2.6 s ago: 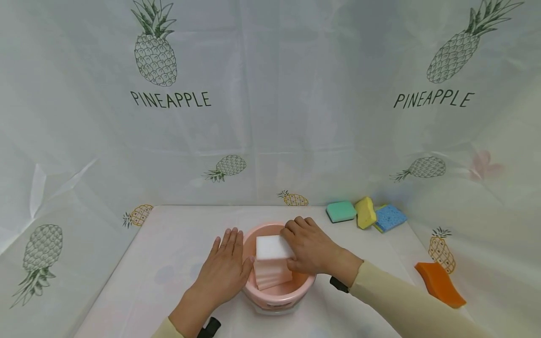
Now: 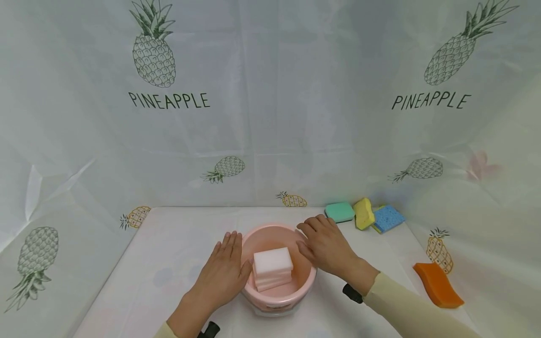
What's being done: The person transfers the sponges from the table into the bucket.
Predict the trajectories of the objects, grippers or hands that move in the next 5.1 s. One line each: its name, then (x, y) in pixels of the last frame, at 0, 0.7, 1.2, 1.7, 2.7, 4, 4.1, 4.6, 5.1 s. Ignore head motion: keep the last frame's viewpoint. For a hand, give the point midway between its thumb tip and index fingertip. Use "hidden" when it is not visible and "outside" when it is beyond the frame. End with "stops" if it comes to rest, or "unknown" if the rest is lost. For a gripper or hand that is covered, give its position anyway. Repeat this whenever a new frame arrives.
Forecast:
yellow sponge: (363, 213) (363, 213) (363, 213) (363, 213) (361, 211) (342, 246) (342, 244) (342, 239) (333, 223)
right hand: (301, 238) (341, 235) (374, 233) (377, 224) (374, 224) (359, 247) (358, 246) (355, 247) (345, 232)

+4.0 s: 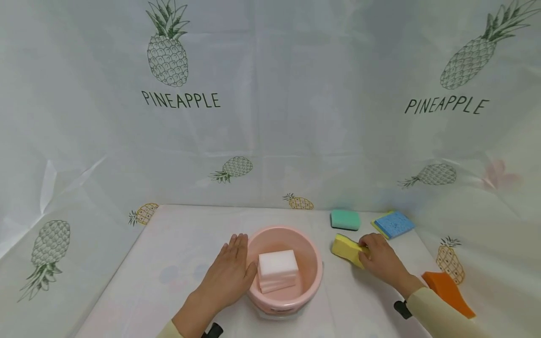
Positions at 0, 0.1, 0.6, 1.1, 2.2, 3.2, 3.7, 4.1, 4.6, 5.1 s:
yellow sponge: (349, 251) (349, 249) (348, 244) (340, 228) (287, 263) (284, 273) (285, 292) stops
right hand: (366, 252) (365, 251) (362, 252) (352, 236) (295, 268) (290, 274) (292, 272) (295, 266) (306, 244) (320, 231)

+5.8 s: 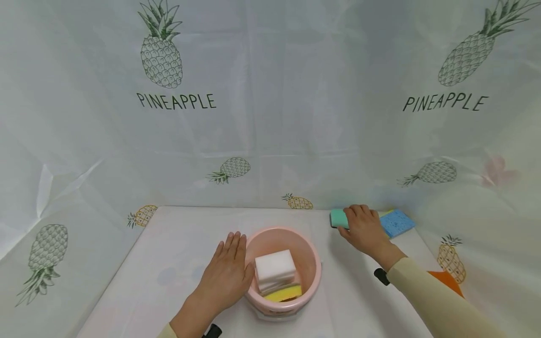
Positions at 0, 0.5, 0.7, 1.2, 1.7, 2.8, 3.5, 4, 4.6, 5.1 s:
green sponge: (341, 219) (341, 219) (341, 219) (339, 217) (339, 217) (338, 219) (332, 216) (315, 212) (280, 241) (273, 255)
right hand: (346, 223) (358, 222) (358, 222) (354, 220) (355, 221) (352, 224) (343, 222) (327, 219) (290, 247) (280, 258)

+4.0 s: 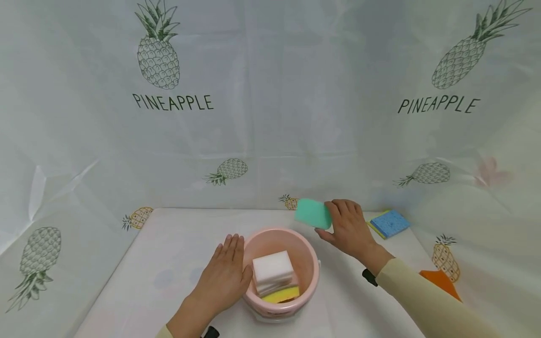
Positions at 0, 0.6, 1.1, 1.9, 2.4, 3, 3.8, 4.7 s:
green sponge: (314, 213) (278, 243) (271, 256) (269, 262) stops
right hand: (325, 220) (288, 248) (278, 260) (278, 262) (299, 243) (349, 243) (411, 275) (450, 299)

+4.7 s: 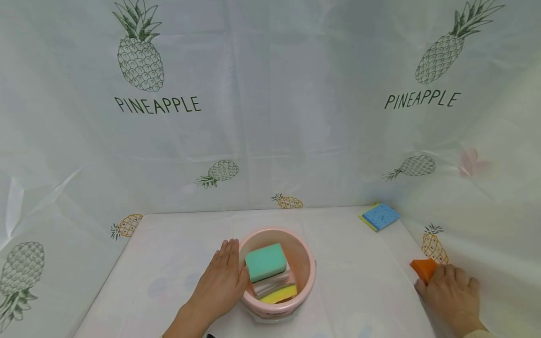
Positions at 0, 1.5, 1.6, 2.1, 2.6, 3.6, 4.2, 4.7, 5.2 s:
orange sponge: (428, 272) (364, 250) (357, 247) (336, 235) (304, 235) (273, 285) stops
right hand: (439, 287) (376, 258) (370, 254) (349, 240) (312, 240) (281, 285) (277, 292) (274, 290) (270, 284)

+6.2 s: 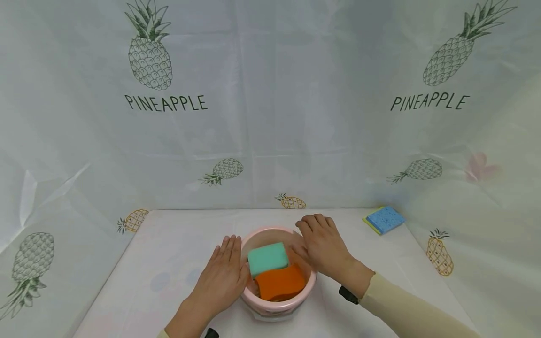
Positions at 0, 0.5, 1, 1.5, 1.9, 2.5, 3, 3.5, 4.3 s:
blue and yellow sponge: (384, 221) (384, 221) (384, 221) (377, 214) (377, 213) (377, 214) (369, 217) stops
right hand: (297, 238) (343, 218) (375, 226) (381, 232) (379, 231) (386, 233) (394, 235) (386, 236) (385, 237)

